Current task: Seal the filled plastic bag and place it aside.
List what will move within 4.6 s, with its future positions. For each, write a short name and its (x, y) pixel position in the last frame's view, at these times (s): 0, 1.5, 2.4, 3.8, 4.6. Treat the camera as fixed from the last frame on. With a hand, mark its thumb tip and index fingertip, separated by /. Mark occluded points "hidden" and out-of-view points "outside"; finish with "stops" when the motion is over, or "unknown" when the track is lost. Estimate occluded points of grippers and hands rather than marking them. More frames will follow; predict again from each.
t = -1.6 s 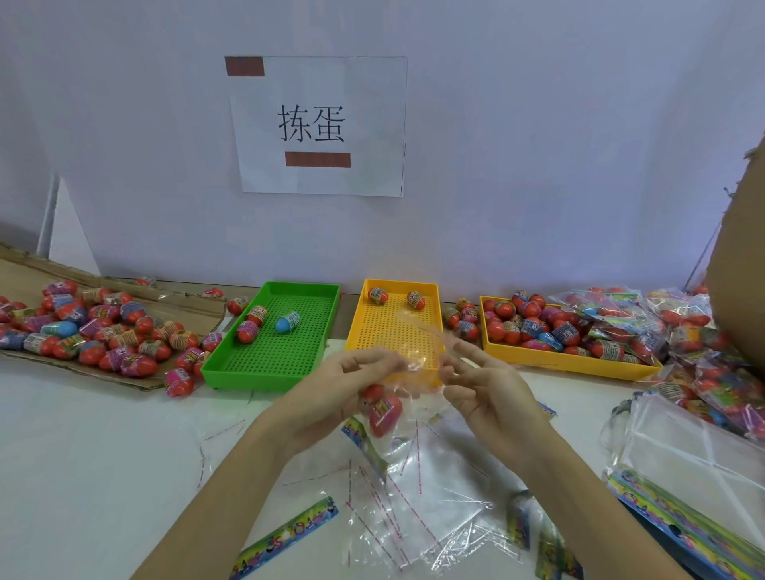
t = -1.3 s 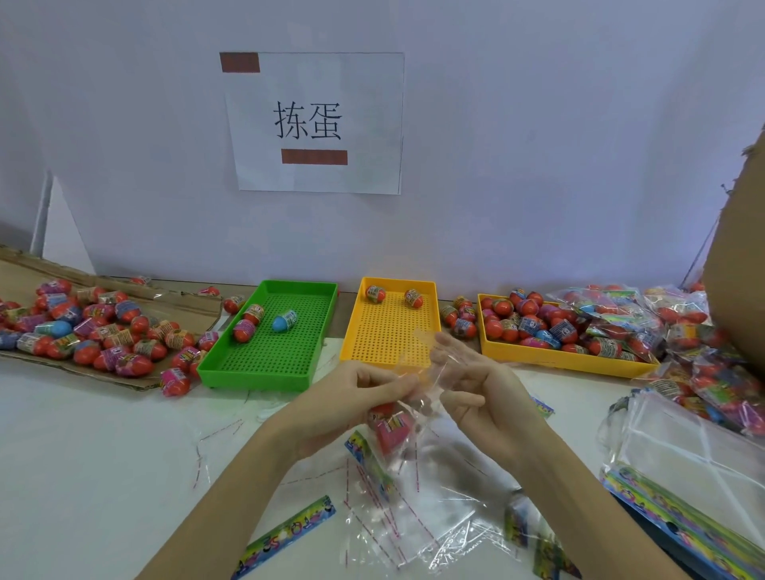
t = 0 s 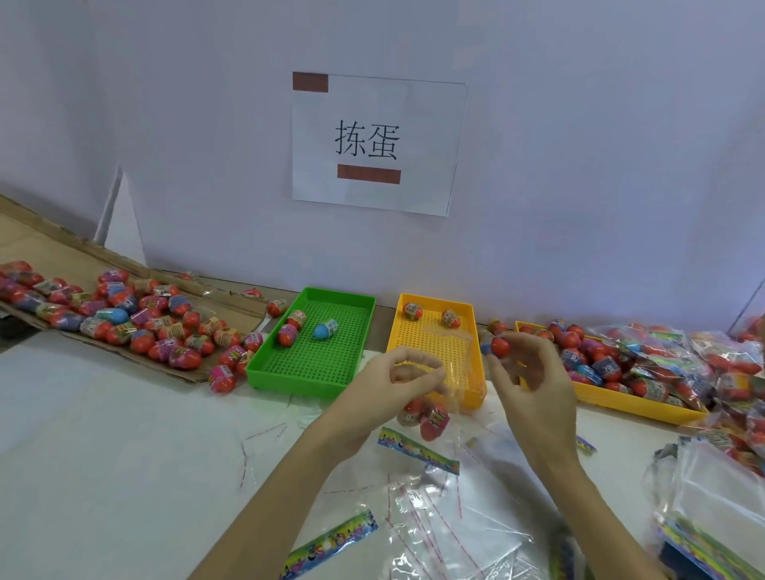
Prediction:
red toy egg with blue wrapper: (496, 347) (460, 357) (420, 379) stops
left hand: (444, 367)/(441, 364) (460, 380)/(453, 373) (444, 373)/(439, 374) stops
right hand: (486, 356)/(502, 337) (463, 372)/(460, 344) (470, 371)/(455, 362) (530, 362)/(531, 364) (527, 361)/(532, 359)

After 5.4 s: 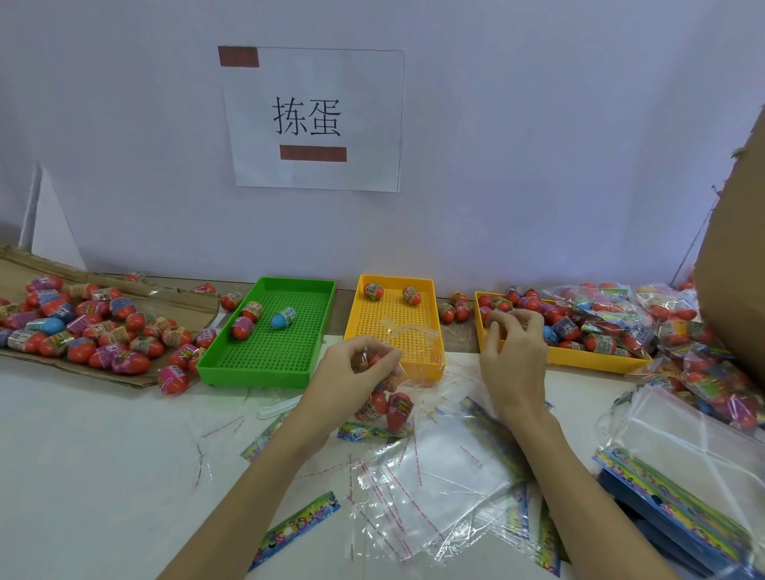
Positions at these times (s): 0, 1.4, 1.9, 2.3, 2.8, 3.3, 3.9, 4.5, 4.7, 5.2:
clear plastic bag of toy eggs: (386, 395) (388, 402) (393, 400) (383, 377) (405, 383) (405, 391) (411, 401) (415, 403) stops
red toy egg with blue wrapper: (377, 362) (386, 377) (381, 367) (374, 367) (389, 365) (395, 373) (403, 381) (406, 384) stops
red toy egg with blue wrapper: (500, 329) (411, 331) (411, 380) (399, 361) (414, 363) (418, 371) (420, 381) (426, 381) stops
left hand: (398, 349)/(396, 358) (404, 349)/(409, 334) (408, 353)/(411, 340) (394, 338)/(386, 323) (374, 333)/(386, 339) (385, 335)/(392, 329) (396, 347)/(403, 339) (399, 349)/(408, 341) (397, 347)/(410, 339) (398, 349)/(407, 345)
right hand: (494, 325)/(493, 314) (419, 334)/(411, 315) (405, 361)/(405, 356) (422, 324)/(446, 301) (429, 333)/(425, 340) (417, 332)/(421, 320) (419, 341)/(419, 332) (423, 340)/(423, 330) (418, 339)/(424, 326) (420, 346)/(417, 335)

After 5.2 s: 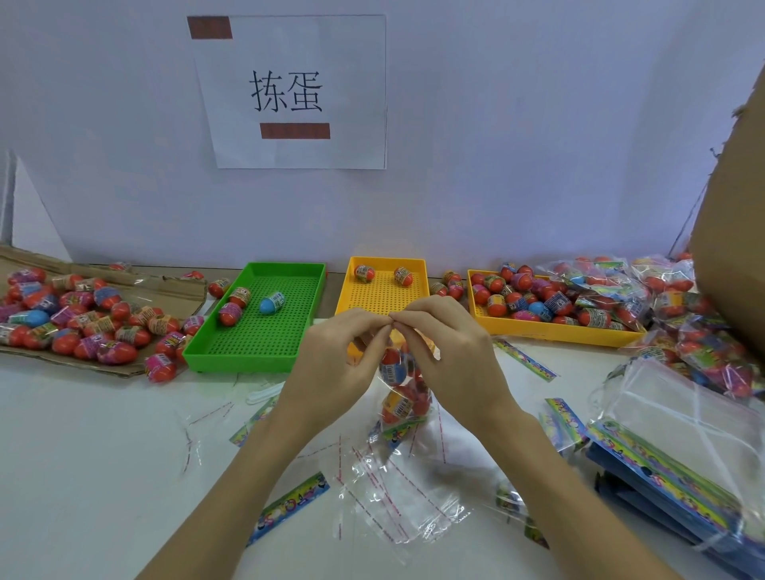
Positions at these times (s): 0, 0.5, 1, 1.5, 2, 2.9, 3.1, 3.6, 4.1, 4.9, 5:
clear plastic bag of toy eggs: (404, 385) (406, 390) (346, 350) (360, 350) (363, 353) (391, 365) (390, 367) (391, 365) (390, 363) (399, 357) (400, 359)
red toy egg with blue wrapper: (393, 366) (395, 370) (335, 335) (352, 336) (354, 340) (378, 349) (377, 351) (381, 349) (377, 345) (386, 340) (386, 342)
red toy egg with blue wrapper: (415, 366) (417, 370) (357, 328) (378, 334) (380, 335) (401, 343) (399, 344) (403, 344) (401, 341) (412, 337) (413, 339)
left hand: (384, 329)/(393, 324) (389, 333)/(399, 328) (310, 301)/(325, 299) (332, 294)/(346, 292) (332, 298)/(346, 293) (356, 327)/(367, 319) (355, 330)/(368, 322) (360, 326)/(375, 321) (351, 324)/(356, 316) (355, 325)/(365, 310) (353, 327)/(364, 315)
right hand: (407, 325)/(403, 314) (416, 325)/(419, 327) (462, 320)/(460, 323) (414, 324)/(412, 313) (425, 315)/(407, 310) (421, 316)/(417, 318) (416, 320)/(417, 319) (416, 317)/(414, 319) (424, 323)/(420, 320) (444, 322)/(429, 314) (443, 324)/(428, 317)

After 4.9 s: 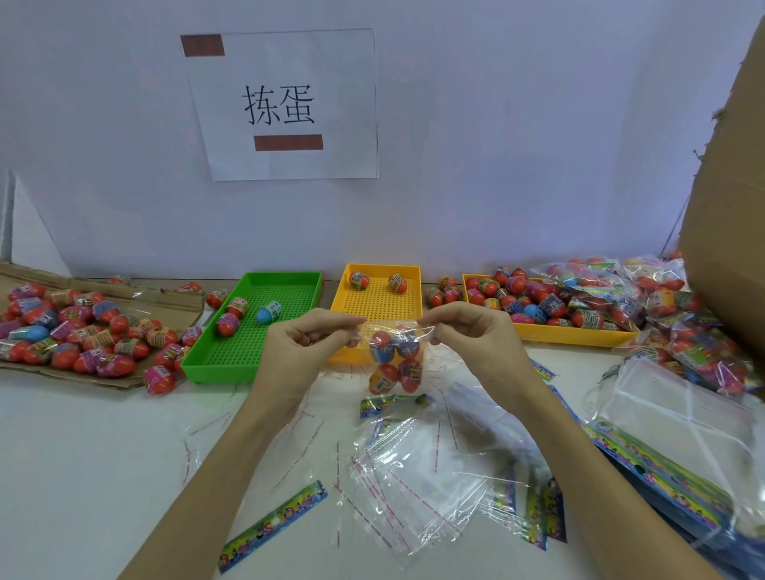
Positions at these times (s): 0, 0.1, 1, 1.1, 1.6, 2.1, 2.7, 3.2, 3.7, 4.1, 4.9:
clear plastic bag of toy eggs: (394, 364) (396, 365) (391, 361) (392, 361) (396, 368) (369, 343) (384, 355) (365, 331) (389, 321) (388, 306) (395, 300)
left hand: (351, 332)/(360, 317) (348, 335)/(359, 323) (367, 341)/(360, 324) (366, 342)/(361, 324) (376, 349)/(362, 308) (349, 310)/(348, 312) (356, 317)/(353, 333) (324, 300)/(326, 317) (388, 359)/(354, 283) (363, 337)/(366, 295) (366, 332)/(359, 306)
right hand: (438, 328)/(423, 320) (437, 329)/(422, 323) (417, 332)/(416, 323) (419, 333)/(418, 322) (415, 332)/(417, 316) (404, 323)/(396, 330) (417, 315)/(416, 326) (410, 325)/(403, 332) (437, 315)/(428, 320) (437, 305)/(421, 331) (426, 310)/(411, 306)

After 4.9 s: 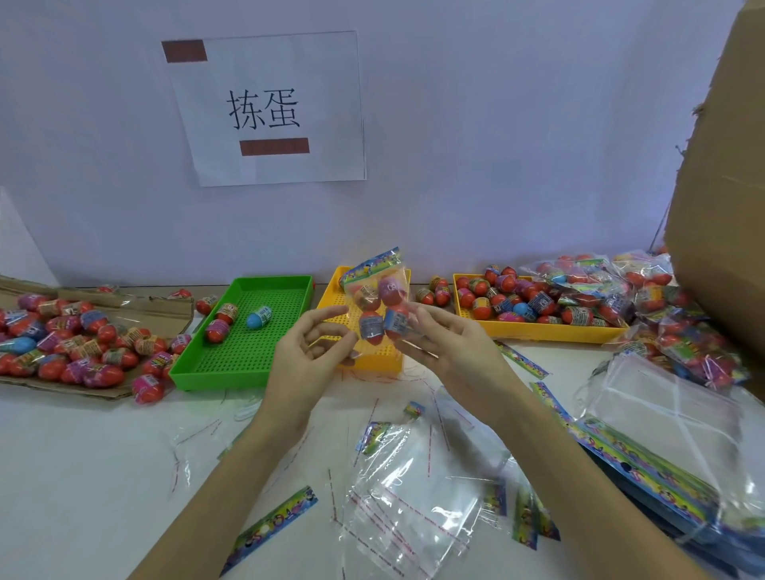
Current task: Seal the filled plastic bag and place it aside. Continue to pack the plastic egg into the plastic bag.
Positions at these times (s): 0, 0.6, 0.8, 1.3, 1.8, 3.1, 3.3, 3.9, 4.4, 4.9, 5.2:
clear plastic bag of toy eggs: (380, 303) (384, 322) (384, 320) (413, 318) (513, 257) (552, 252) stops
empty clear bag with colorful header: hidden hidden hidden hidden hidden (387, 374) (385, 362) (434, 324) (445, 320) (446, 318) (414, 339)
empty clear bag with colorful header: hidden hidden hidden hidden hidden hidden hidden hidden (375, 360) (388, 420) (372, 434)
left hand: (354, 335)/(347, 309) (359, 334)/(349, 306) (356, 333)/(350, 300) (345, 330)/(343, 311) (355, 346)/(366, 349) (379, 344)/(369, 355) (359, 328)/(356, 336) (397, 364)/(376, 329) (368, 343)/(380, 332) (403, 405)/(386, 363) (360, 310)/(368, 321)
right hand: (413, 311)/(399, 307) (422, 325)/(411, 302) (412, 313)/(399, 311) (435, 314)/(429, 317) (517, 290)/(521, 283) (378, 353)/(382, 349) (404, 336)/(395, 347) (459, 294)/(437, 299) (481, 290)/(453, 293) (479, 293)/(449, 300) (435, 306)/(413, 313)

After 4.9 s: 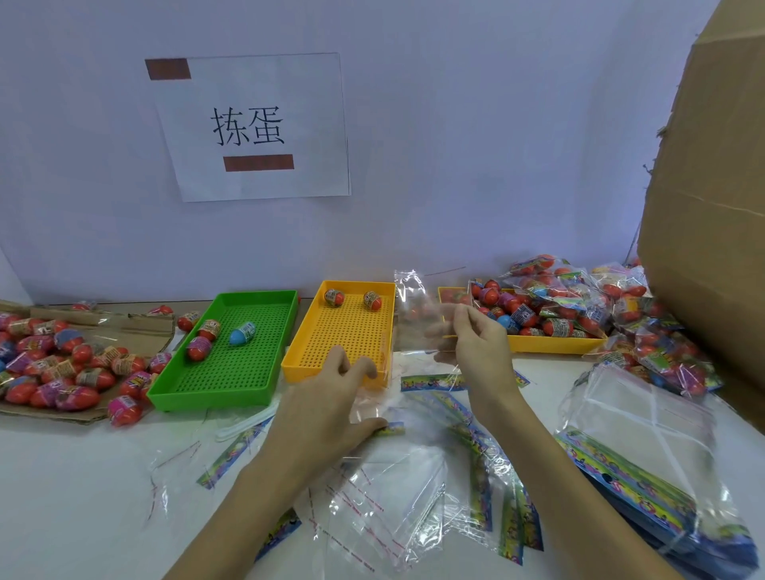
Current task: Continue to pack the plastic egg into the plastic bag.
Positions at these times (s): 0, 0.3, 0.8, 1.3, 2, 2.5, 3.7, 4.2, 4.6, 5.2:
empty clear bag with colorful header: (430, 332) (398, 355) (380, 388) (309, 400) (352, 379) (357, 392) (348, 373) (348, 374) (348, 371) (343, 384)
empty clear bag with colorful header: (373, 438) (355, 455) stops
red toy egg with purple wrapper: hidden hidden hidden hidden hidden hidden hidden (491, 330) (442, 305) (370, 329)
left hand: (389, 421)/(371, 379) (343, 326)/(352, 337) (349, 360)/(356, 349) (352, 344)/(373, 348) (363, 368)/(356, 342) (361, 371)/(352, 352) (364, 388)/(356, 363) (368, 387)/(357, 366) (369, 378)/(359, 364) (377, 377)/(362, 340)
right hand: (462, 307)/(433, 314) (419, 321)/(397, 328) (402, 320)/(408, 301) (363, 355)/(348, 337) (383, 335)/(381, 344) (378, 352)/(374, 355) (454, 305)/(439, 310) (476, 323)/(485, 328) (432, 309)/(452, 290) (366, 341)/(373, 312)

